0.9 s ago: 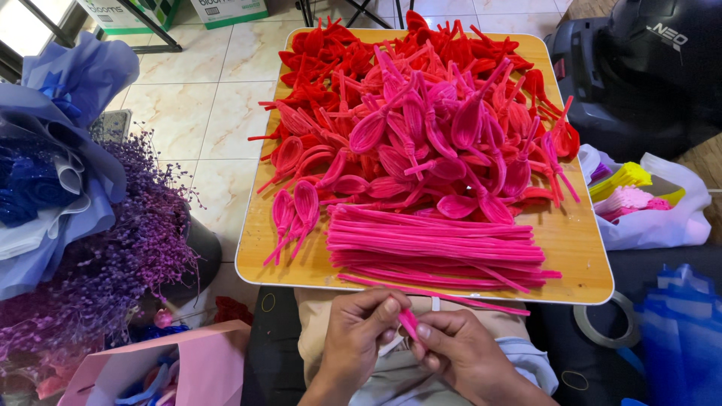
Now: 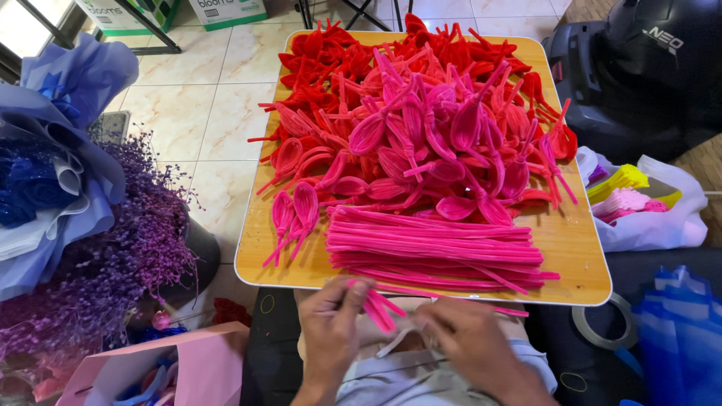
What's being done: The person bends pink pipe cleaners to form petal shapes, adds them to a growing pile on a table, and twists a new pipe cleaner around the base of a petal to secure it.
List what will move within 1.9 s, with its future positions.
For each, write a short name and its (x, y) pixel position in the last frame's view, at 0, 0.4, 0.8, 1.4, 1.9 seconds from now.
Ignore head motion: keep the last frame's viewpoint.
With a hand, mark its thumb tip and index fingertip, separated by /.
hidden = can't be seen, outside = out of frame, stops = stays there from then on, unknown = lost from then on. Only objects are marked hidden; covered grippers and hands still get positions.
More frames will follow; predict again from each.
folded pink pipe cleaner bunch: (377, 307) (345, 308) (359, 309) (332, 313) (378, 321)
single pink pipe cleaner: (434, 295) (430, 295) (415, 308) (423, 339) (431, 369)
left hand: (365, 283)/(375, 283) (340, 296)/(339, 285) (382, 294)/(391, 281) (319, 270)/(336, 279) (409, 305)/(414, 300)
right hand: (417, 322)/(416, 322) (439, 300)/(444, 301) (435, 321)/(437, 320) (487, 366)/(467, 358) (433, 321)/(428, 302)

